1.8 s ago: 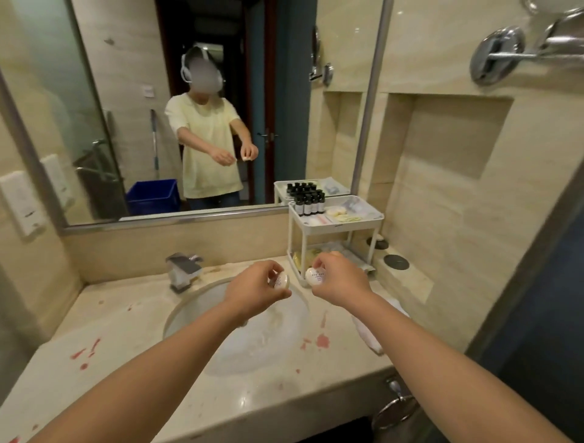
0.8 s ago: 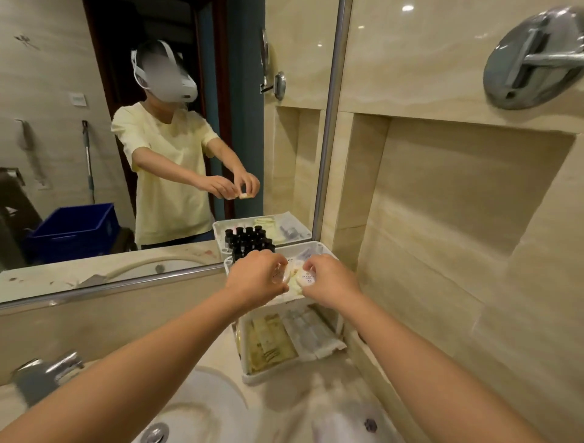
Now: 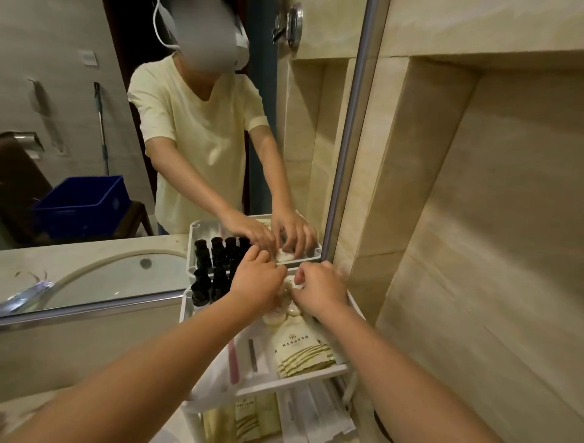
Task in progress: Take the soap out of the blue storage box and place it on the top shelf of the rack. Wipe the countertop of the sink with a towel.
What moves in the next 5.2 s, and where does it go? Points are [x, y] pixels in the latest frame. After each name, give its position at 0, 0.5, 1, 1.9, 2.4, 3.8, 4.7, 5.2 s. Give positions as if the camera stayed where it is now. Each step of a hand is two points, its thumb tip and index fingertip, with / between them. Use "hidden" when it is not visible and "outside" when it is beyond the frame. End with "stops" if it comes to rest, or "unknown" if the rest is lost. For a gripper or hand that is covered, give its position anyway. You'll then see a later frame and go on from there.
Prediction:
left hand: [280, 284]/[275, 277] [278, 283]/[274, 281] [268, 289]/[269, 291] outside/[248, 417] outside outside outside outside
right hand: [291, 285]/[296, 284] [291, 283]/[292, 286] [301, 288]/[293, 279] outside/[281, 405] outside outside outside outside

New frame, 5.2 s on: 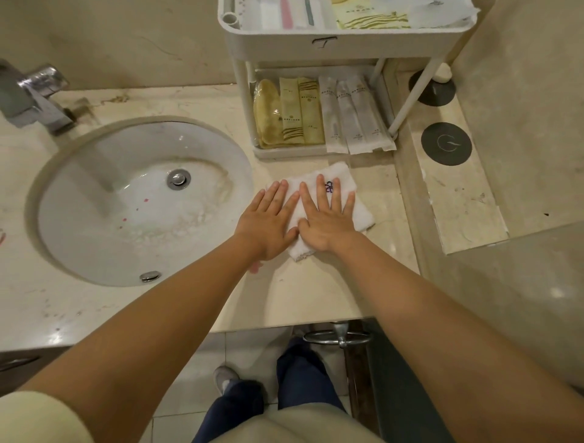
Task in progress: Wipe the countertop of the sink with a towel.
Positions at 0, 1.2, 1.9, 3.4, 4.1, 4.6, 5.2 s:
white folded towel with dark logo: [319, 208] [215, 306] [100, 328] [20, 295] outside outside outside
left hand: [299, 223]/[296, 187] [195, 323]/[190, 281] [84, 354]/[66, 314] [21, 300]/outside outside outside outside
right hand: [301, 218]/[302, 182] [202, 315]/[202, 272] [92, 345]/[80, 302] [33, 297]/[4, 281] outside outside outside

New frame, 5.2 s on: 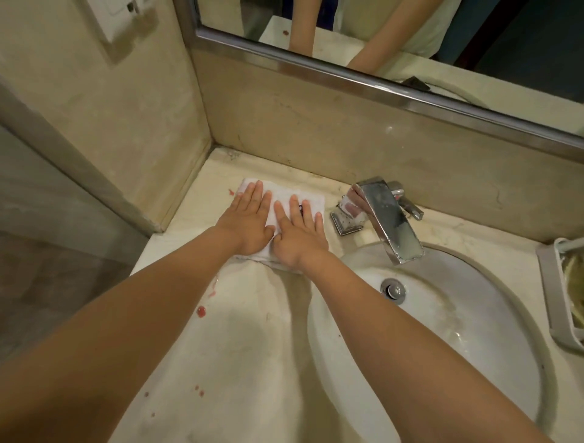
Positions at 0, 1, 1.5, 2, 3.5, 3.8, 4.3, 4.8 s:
white folded towel with dark logo: [276, 222] [241, 209] [214, 249] [182, 298] outside outside outside outside
left hand: [273, 223]/[266, 189] [232, 211]/[226, 181] [204, 255]/[201, 219] [164, 311]/[161, 268] outside/[200, 429] outside outside outside
right hand: [277, 230]/[279, 200] [235, 217]/[240, 189] [206, 269]/[214, 233] [167, 326]/[176, 281] outside outside outside outside

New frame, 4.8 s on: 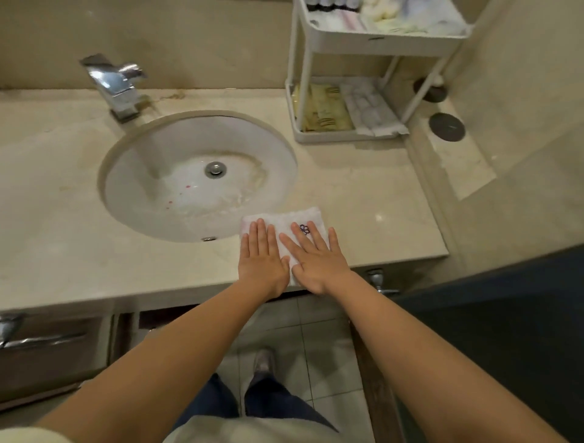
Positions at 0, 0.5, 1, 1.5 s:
white folded towel with dark logo: [284, 244] [352, 224] [388, 212] [392, 213]
left hand: [285, 250]/[266, 222] [356, 230]/[339, 203] [399, 217]/[377, 192] [387, 222]/[379, 199]
right hand: [293, 260]/[282, 231] [367, 244]/[354, 212] [411, 232]/[391, 200] [407, 235]/[393, 200]

